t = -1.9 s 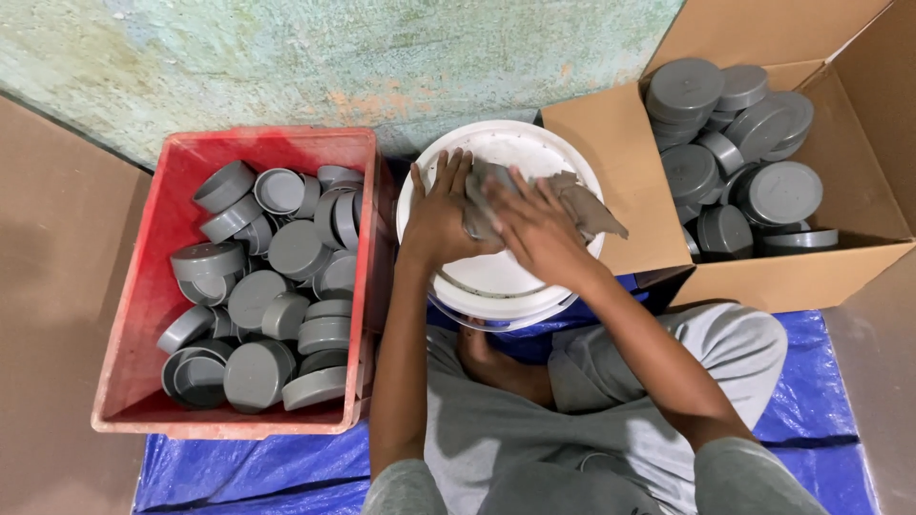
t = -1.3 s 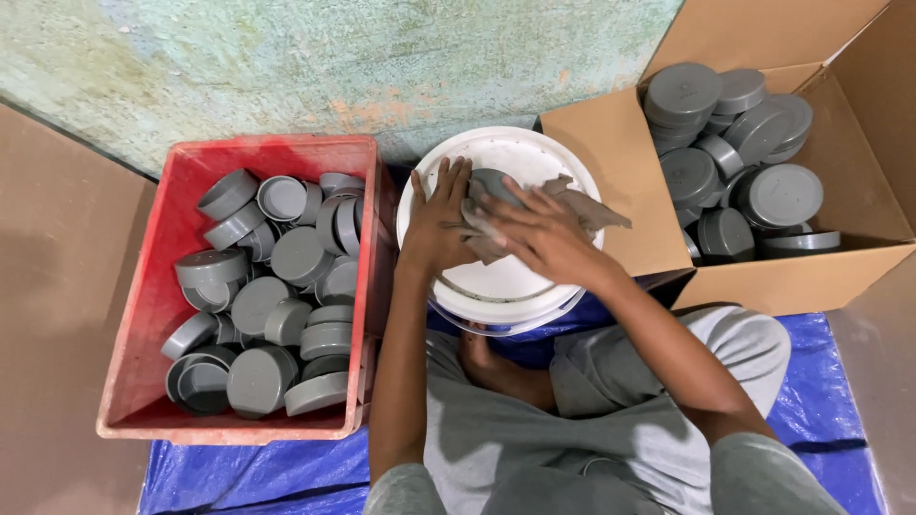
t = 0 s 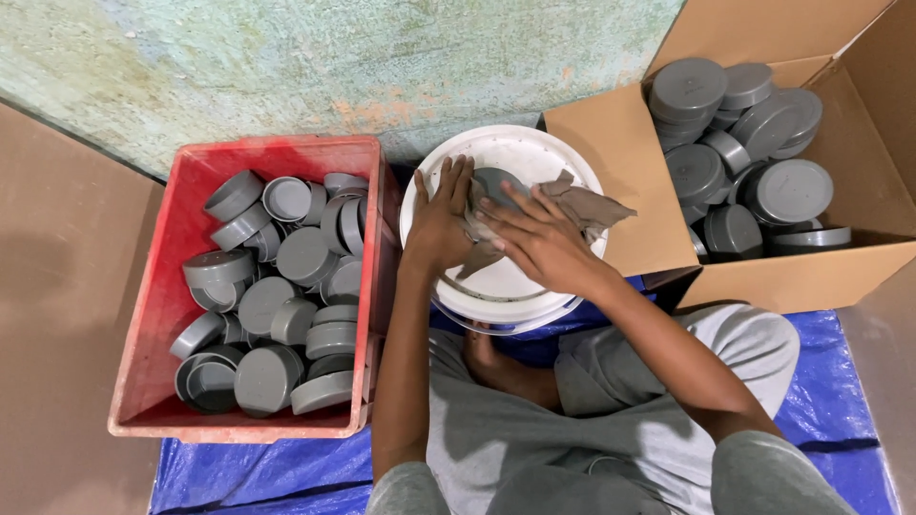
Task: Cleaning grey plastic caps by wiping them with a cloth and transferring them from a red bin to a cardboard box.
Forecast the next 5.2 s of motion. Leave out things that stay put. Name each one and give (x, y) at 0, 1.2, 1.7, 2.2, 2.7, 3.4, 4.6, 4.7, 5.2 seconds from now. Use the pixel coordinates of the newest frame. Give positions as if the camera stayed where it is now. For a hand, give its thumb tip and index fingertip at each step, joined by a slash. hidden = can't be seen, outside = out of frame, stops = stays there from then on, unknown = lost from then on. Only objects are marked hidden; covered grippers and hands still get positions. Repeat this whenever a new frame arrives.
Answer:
grey-brown wiping cloth: (484, 233) (488, 208) (482, 225) (484, 226) (488, 201) (486, 215) (492, 189) stops
left hand: (477, 236)/(474, 158) (511, 258)/(472, 165) (497, 253)/(473, 161) (501, 258)/(474, 161) (514, 260)/(474, 164) (504, 257)/(472, 164) stops
right hand: (493, 244)/(480, 223) (496, 219)/(485, 205) (495, 237)/(482, 216) (496, 235)/(484, 213) (497, 218)/(492, 199) (493, 229)/(486, 202) (492, 266)/(481, 213) (492, 272)/(481, 216) (497, 254)/(484, 209)

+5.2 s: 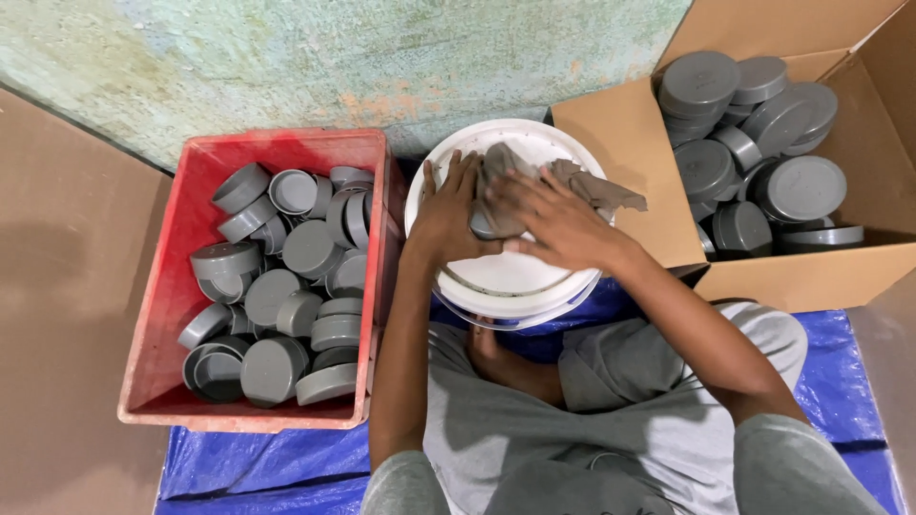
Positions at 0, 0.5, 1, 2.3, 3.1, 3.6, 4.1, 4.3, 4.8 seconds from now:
right hand: (501, 248)/(488, 203) (499, 238)/(490, 184) (493, 248)/(484, 188) (499, 247)/(489, 187) (502, 253)/(496, 190) (502, 253)/(494, 189) (502, 271)/(500, 219) (501, 257)/(507, 212) (502, 260)/(502, 195)

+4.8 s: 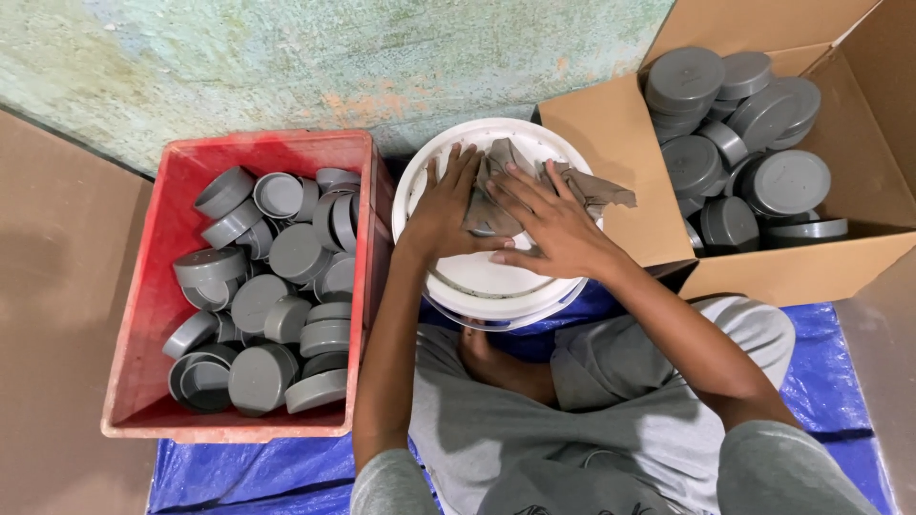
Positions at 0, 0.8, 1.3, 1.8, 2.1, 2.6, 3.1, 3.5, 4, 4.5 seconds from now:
right hand: (491, 264)/(489, 197) (493, 255)/(491, 194) (494, 251)/(494, 192) (496, 264)/(493, 208) (497, 257)/(495, 196) (495, 257)/(493, 196) (497, 267)/(492, 206) (496, 260)/(493, 196) (499, 284)/(487, 215) (501, 293)/(485, 220)

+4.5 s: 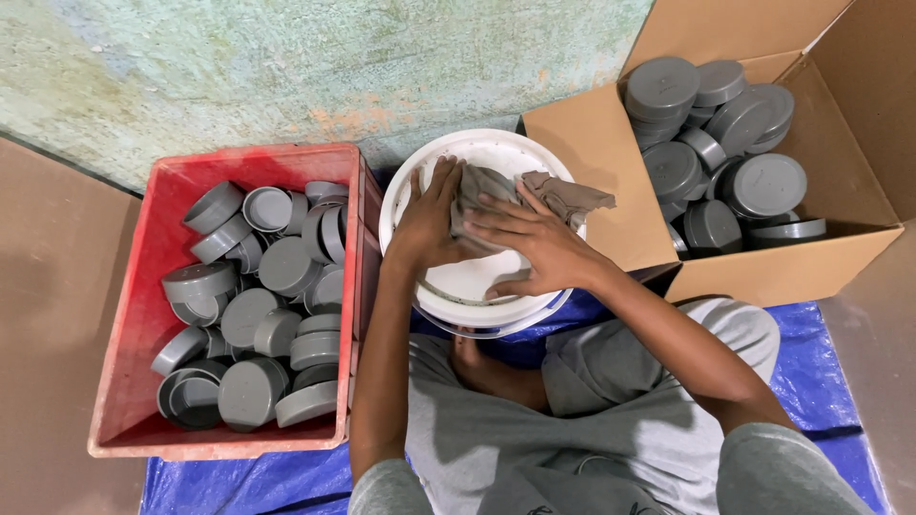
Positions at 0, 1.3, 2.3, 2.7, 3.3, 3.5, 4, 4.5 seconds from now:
left hand: (483, 254)/(463, 164) (486, 255)/(465, 165) (459, 237)/(462, 165) (454, 238)/(465, 164) (491, 260)/(465, 166) (482, 254)/(466, 165) (494, 260)/(467, 168) (486, 260)/(465, 164)
right hand: (484, 300)/(466, 229) (486, 302)/(465, 234) (479, 278)/(465, 226) (478, 267)/(469, 227) (478, 273)/(470, 213) (481, 281)/(466, 230) (481, 272)/(475, 214) (480, 265)/(475, 208)

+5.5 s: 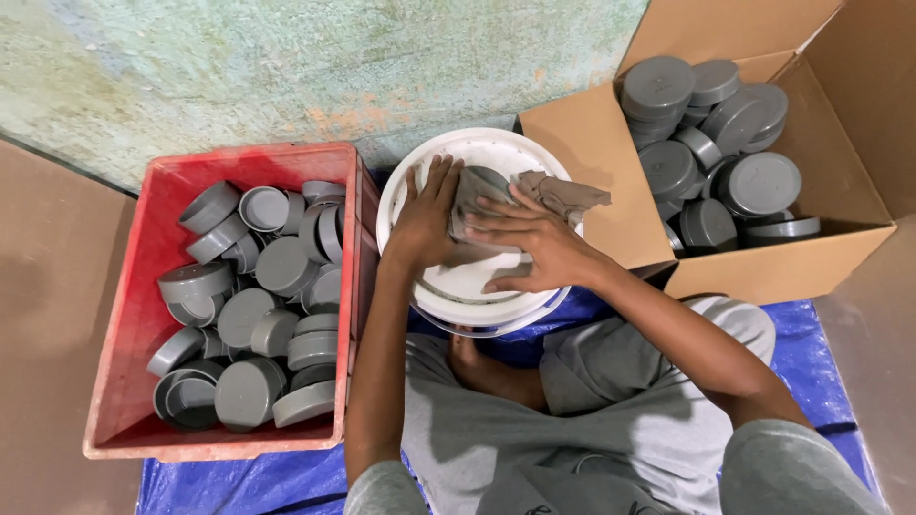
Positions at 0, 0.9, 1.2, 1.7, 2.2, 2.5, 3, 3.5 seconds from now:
right hand: (483, 292)/(467, 236) (484, 293)/(465, 246) (483, 294)/(466, 219) (481, 293)/(463, 234) (481, 285)/(466, 239) (474, 268)/(469, 218) (477, 285)/(468, 239) (482, 280)/(471, 234)

